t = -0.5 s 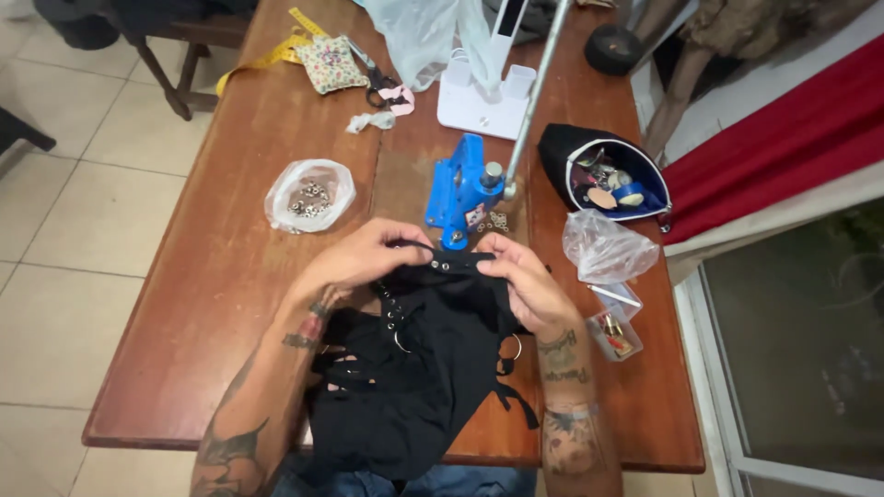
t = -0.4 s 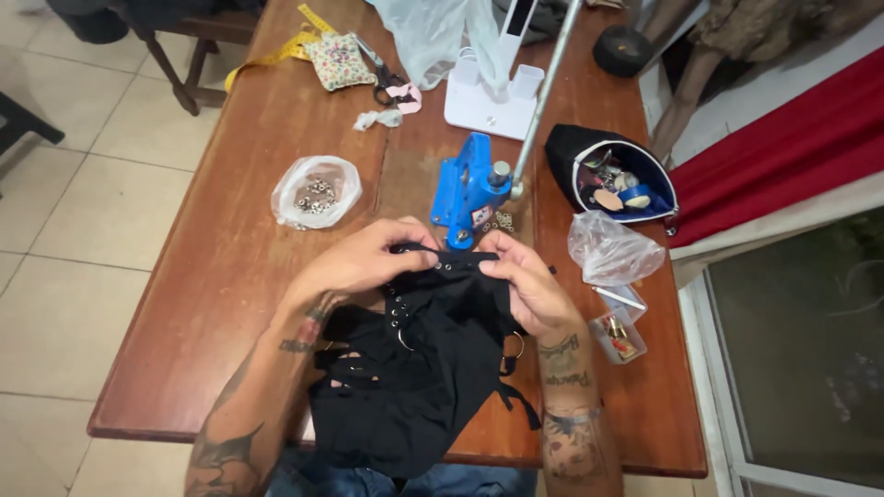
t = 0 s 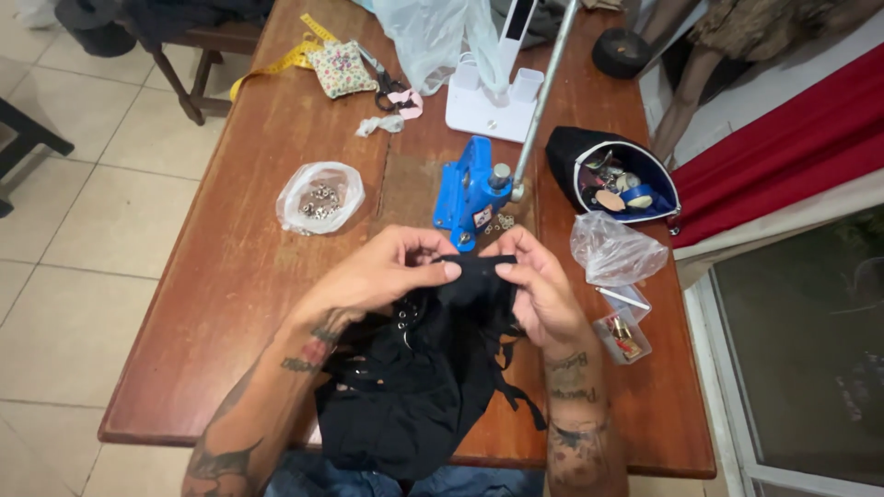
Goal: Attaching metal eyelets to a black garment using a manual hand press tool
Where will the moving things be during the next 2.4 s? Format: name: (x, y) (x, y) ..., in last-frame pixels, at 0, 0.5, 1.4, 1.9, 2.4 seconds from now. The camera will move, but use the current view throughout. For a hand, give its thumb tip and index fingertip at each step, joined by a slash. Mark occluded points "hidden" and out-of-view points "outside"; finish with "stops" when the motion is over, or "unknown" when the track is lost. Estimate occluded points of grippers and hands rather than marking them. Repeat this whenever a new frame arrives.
black garment with eyelets: (418, 367) (419, 368) (409, 392) stops
left hand: (461, 278)/(461, 275) (458, 278)/(463, 279) (460, 308)/(459, 293) (457, 309)/(470, 269) (451, 298)/(455, 272)
right hand: (495, 268)/(505, 258) (488, 275)/(497, 258) (311, 214)/(306, 211) (312, 193)/(313, 194) (310, 211)/(305, 215)

